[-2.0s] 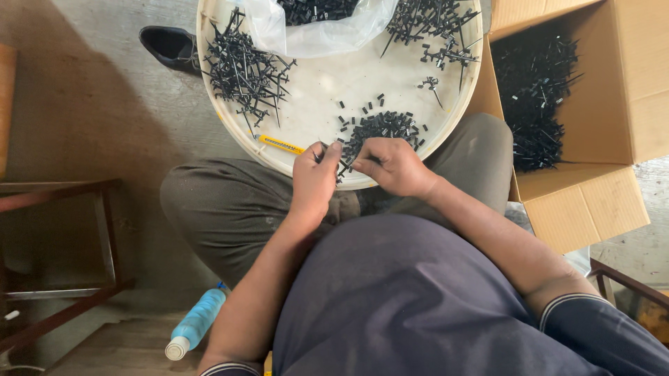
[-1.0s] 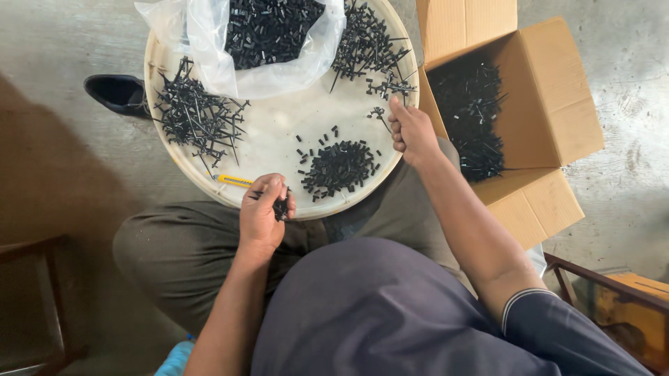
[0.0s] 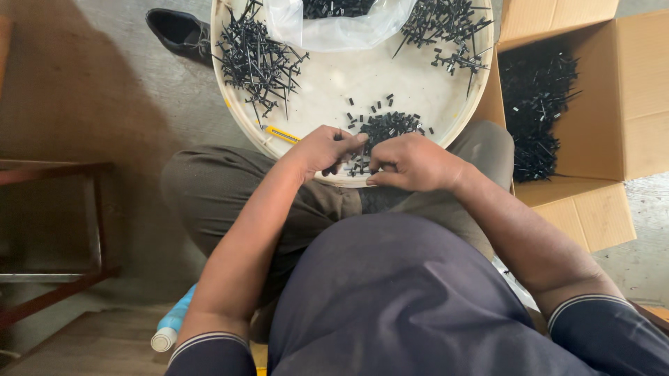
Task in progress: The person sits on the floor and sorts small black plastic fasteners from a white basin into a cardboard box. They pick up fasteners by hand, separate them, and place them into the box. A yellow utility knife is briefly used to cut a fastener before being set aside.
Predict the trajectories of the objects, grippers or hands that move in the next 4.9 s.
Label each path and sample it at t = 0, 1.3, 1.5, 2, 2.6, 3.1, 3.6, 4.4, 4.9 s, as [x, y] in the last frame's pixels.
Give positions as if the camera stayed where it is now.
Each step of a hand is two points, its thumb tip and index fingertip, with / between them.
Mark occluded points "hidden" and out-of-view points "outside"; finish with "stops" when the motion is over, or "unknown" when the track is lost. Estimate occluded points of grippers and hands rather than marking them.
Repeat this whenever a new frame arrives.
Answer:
bunch of stripped black plastic sprues: [330, 168] hidden hidden hidden hidden hidden hidden [311, 155] [243, 87]
black plastic sprue with fasteners: [361, 163] [373, 157] [367, 154] [367, 152] [356, 158] [357, 148] [376, 162] hidden hidden
left hand: [363, 138]/[355, 155] [373, 154]/[364, 155] [365, 147]/[359, 145] [362, 151]/[359, 146] [350, 136]/[349, 157] [353, 138]/[351, 146] [374, 161]/[366, 164] [297, 131]/[303, 135] [220, 45]/[231, 49]
right hand: [373, 182]/[379, 170] [380, 130]/[382, 144] [392, 125]/[389, 140] [383, 135]/[381, 152] [369, 159]/[377, 158] [387, 143]/[377, 142] [377, 133]/[380, 146] [416, 118]/[408, 117] [405, 126]/[415, 113]

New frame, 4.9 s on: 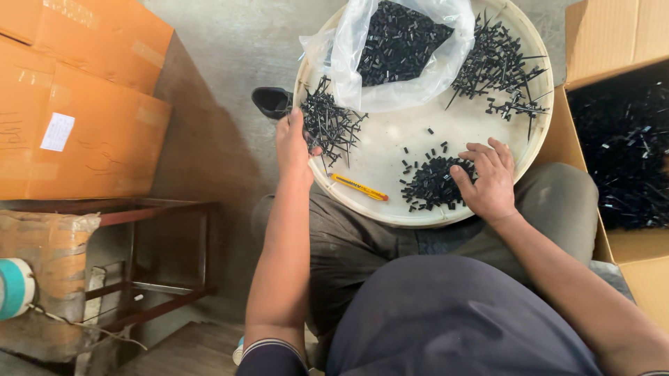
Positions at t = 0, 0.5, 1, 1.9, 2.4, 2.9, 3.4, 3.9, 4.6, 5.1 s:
small cluster of black plastic sprues: [514, 107] [514, 107] [500, 126] [483, 123] [487, 123] [473, 136] stops
black plastic sprue with fasteners: hidden hidden hidden hidden [500, 139] [461, 159] [421, 175] [417, 186] [412, 189] [408, 197]
left hand: [297, 112]/[304, 113] [312, 121]/[304, 110] [362, 195]/[359, 188] [392, 202]/[385, 194] [401, 196]/[395, 184] [421, 190]/[412, 172] [415, 179]/[410, 180] [410, 183]/[407, 185] [407, 183]/[401, 183] [405, 180]/[394, 197]
right hand: [452, 169]/[462, 157] [448, 173]/[460, 158] [509, 134]/[517, 121] [490, 132]/[494, 128] [491, 135]/[502, 134] [463, 159]/[478, 159] [436, 181]/[438, 172] [426, 192]/[423, 176] [437, 179]/[429, 183] [420, 198]/[427, 195]

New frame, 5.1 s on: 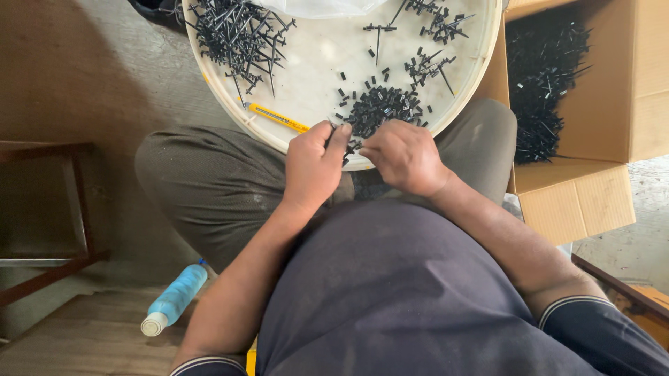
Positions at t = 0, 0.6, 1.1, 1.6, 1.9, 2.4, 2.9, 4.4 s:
black plastic sprue with fasteners: [351, 147] [358, 143] [368, 144] [354, 149] [318, 144] [316, 152] [325, 137] hidden
T-shaped black plastic sprue: [378, 32] [378, 32] [378, 32] [378, 32] [378, 32] [378, 32] [380, 102] [352, 136]
left hand: [348, 126]/[335, 148] [355, 130]/[336, 151] [366, 140]/[350, 150] [350, 135]/[336, 156] [303, 121]/[310, 136] [318, 129]/[324, 130] [345, 137]/[335, 116] [350, 133]/[343, 134]
right hand: [365, 149]/[374, 145] [371, 140]/[367, 136] [378, 119]/[375, 134] [359, 155]/[366, 153] [389, 117]/[394, 115] [391, 42]/[400, 28] [382, 110]/[385, 108] [358, 138]/[363, 140]

